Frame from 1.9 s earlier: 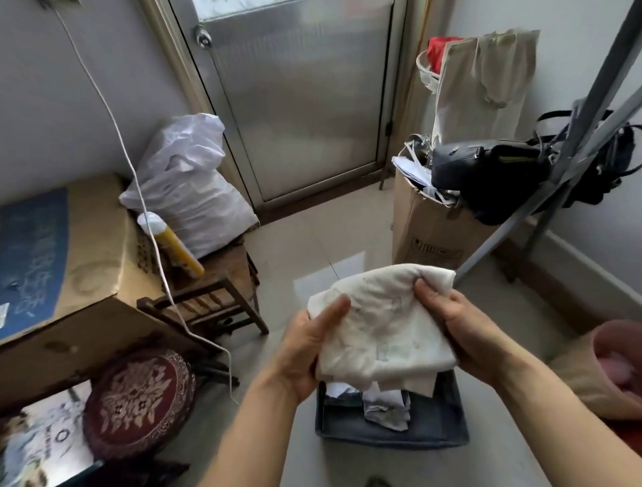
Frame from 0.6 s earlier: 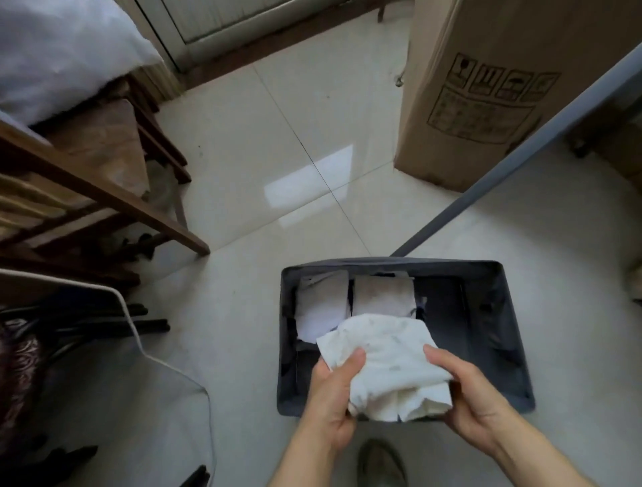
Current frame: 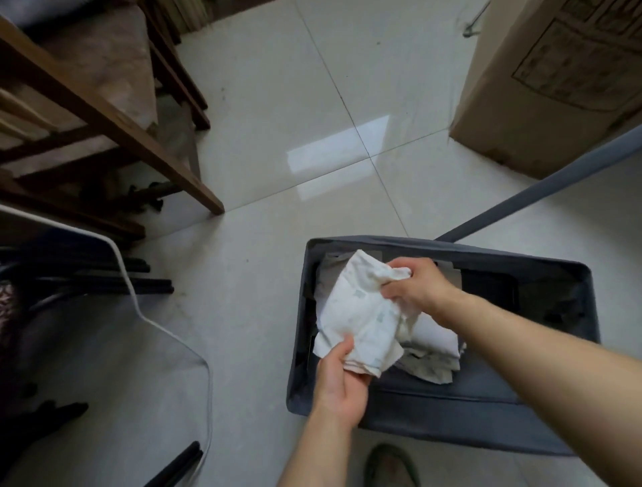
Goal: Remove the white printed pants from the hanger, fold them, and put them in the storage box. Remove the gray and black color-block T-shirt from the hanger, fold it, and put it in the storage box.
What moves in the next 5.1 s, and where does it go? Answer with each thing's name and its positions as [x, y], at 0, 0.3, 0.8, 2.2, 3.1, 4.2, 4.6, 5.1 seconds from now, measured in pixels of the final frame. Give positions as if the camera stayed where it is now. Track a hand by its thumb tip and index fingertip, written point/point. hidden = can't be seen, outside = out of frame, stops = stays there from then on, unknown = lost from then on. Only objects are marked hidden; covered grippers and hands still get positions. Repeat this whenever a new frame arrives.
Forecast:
white printed pants: [361, 313] [348, 294] [344, 288] [344, 288] [344, 288] hidden hidden hidden
left hand: [359, 341]/[364, 328] [352, 328]/[350, 338] [374, 333]/[352, 312] outside unknown
right hand: [384, 296]/[375, 278] [368, 273]/[376, 253] [388, 305]/[373, 273] outside/[588, 423] unknown

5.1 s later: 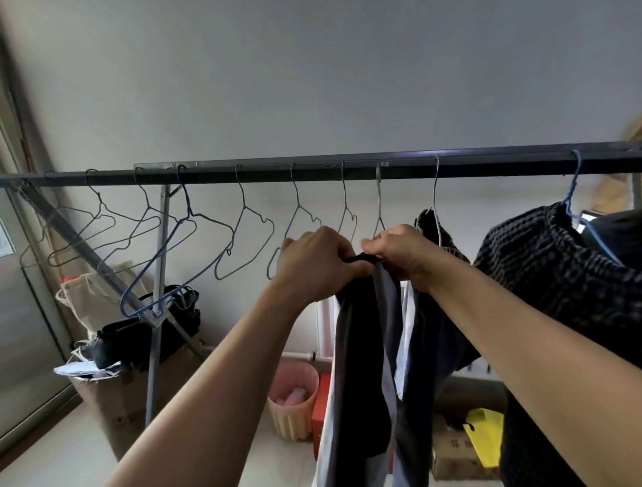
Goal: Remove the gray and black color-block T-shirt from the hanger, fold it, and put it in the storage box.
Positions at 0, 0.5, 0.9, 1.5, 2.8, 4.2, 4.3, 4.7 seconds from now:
gray and black T-shirt: [361, 367] [352, 401] [383, 406] [317, 386] [329, 382] [274, 418] [269, 420] [264, 395]
white wire hanger: [380, 225] [369, 230] [394, 254] [403, 201] [381, 232] stops
left hand: [372, 261]/[350, 273] [406, 300]/[377, 307] [399, 315]/[381, 302] [324, 279]/[330, 290] [263, 356]/[258, 368] [145, 346]/[159, 327] [141, 336]/[151, 330] [132, 317]/[148, 310]
right hand: [359, 246]/[369, 254] [353, 252]/[362, 256] [393, 244]/[395, 243] [407, 203]/[409, 202] [278, 252]/[268, 271] [295, 285]/[312, 301] [292, 299]/[304, 311] [311, 298]/[314, 298]

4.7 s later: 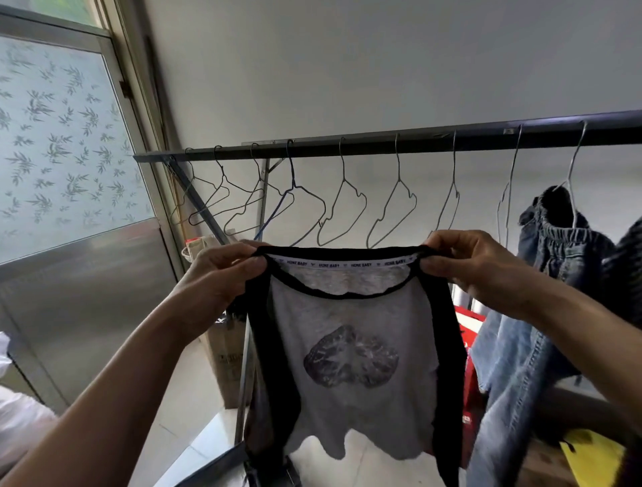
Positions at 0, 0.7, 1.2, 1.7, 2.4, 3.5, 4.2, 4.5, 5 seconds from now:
gray and black T-shirt: [353, 356] [357, 391] [365, 389] [363, 374] [337, 359] [343, 366] [316, 355] [330, 351] [340, 401]
left hand: [270, 264]/[275, 262] [339, 284]/[340, 292] [333, 256]/[366, 286] [370, 277]/[360, 268] [361, 231]/[341, 251] [366, 209]/[360, 224] [341, 207]/[325, 228] [274, 213]/[323, 231] [325, 313]/[280, 262]
right hand: [422, 267]/[425, 267] [355, 277]/[369, 294] [334, 285]/[345, 283] [356, 273]/[352, 277] [385, 303]/[378, 308] [344, 294]/[347, 303] [315, 296]/[322, 307] [334, 253]/[331, 273] [337, 274]/[350, 248]

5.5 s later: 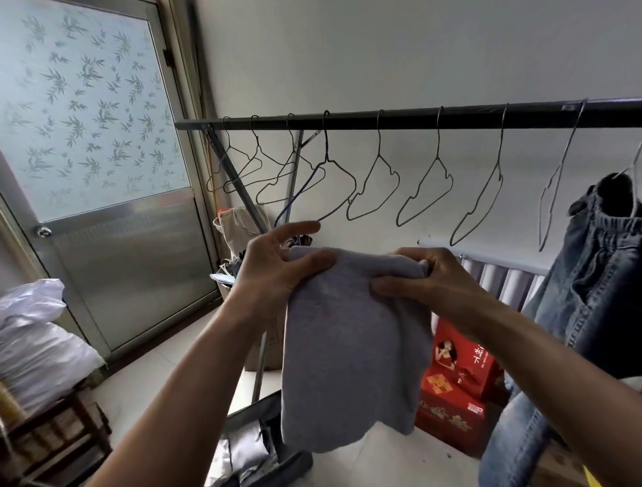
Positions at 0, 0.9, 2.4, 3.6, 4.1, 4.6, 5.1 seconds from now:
gray and black T-shirt: [353, 346] [339, 357] [182, 308] [190, 382] [219, 420] [228, 452] [211, 456]
left hand: [336, 255]/[322, 222] [315, 274]/[316, 280] [136, 290]/[157, 290] [177, 362]/[176, 369] [204, 418]/[204, 420] [209, 465]/[207, 445] [201, 472]/[195, 460]
right hand: [372, 285]/[373, 276] [360, 293]/[356, 301] [204, 289]/[198, 317] [193, 359]/[193, 371] [223, 409]/[221, 406] [235, 442]/[233, 438] [219, 455]/[229, 440]

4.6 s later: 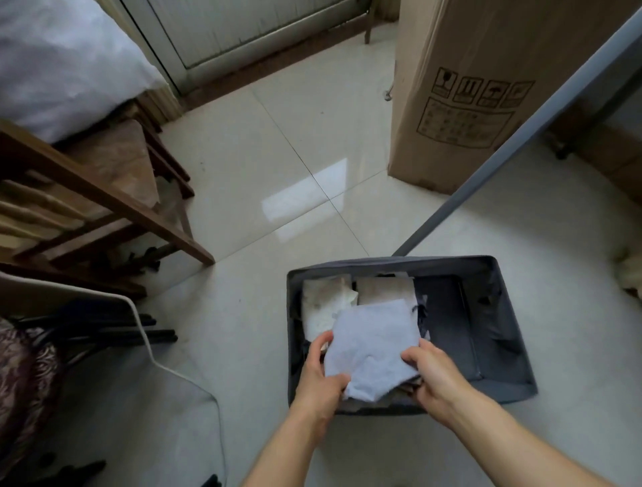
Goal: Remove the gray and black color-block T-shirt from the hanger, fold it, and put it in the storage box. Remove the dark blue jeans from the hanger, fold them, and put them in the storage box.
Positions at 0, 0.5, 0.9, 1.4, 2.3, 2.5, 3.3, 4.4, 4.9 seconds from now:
gray and black T-shirt: [372, 348] [331, 313] stops
left hand: [343, 385]/[339, 336] [319, 356]/[309, 322] [346, 363]/[341, 335] [408, 421]/[400, 369] unknown
right hand: [402, 363]/[395, 347] [354, 341]/[370, 312] [355, 359]/[350, 337] [419, 403]/[403, 363] unknown

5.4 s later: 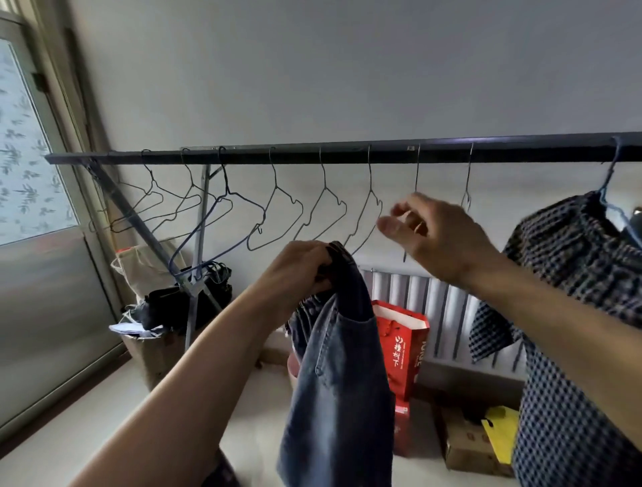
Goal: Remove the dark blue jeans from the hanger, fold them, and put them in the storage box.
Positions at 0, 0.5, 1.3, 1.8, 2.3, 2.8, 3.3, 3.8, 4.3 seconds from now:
dark blue jeans: [336, 377] [317, 351] [264, 382] [255, 374] [241, 385] [233, 371] [212, 413] [183, 412] [194, 405]
left hand: [329, 259]/[342, 267] [319, 299]/[305, 268] [241, 284]/[246, 289] [227, 268]/[197, 260] [221, 278]/[229, 279] [165, 269]/[206, 284] [162, 400]/[175, 387] [130, 379]/[136, 339] [120, 343]/[123, 314]
right hand: [378, 220]/[393, 209] [338, 237]/[333, 236] [260, 302]/[262, 275] [260, 259]/[260, 251] [256, 260]/[255, 259] [248, 296]/[239, 304] [252, 294]/[237, 291] [228, 347]/[221, 316] [233, 333]/[227, 296]

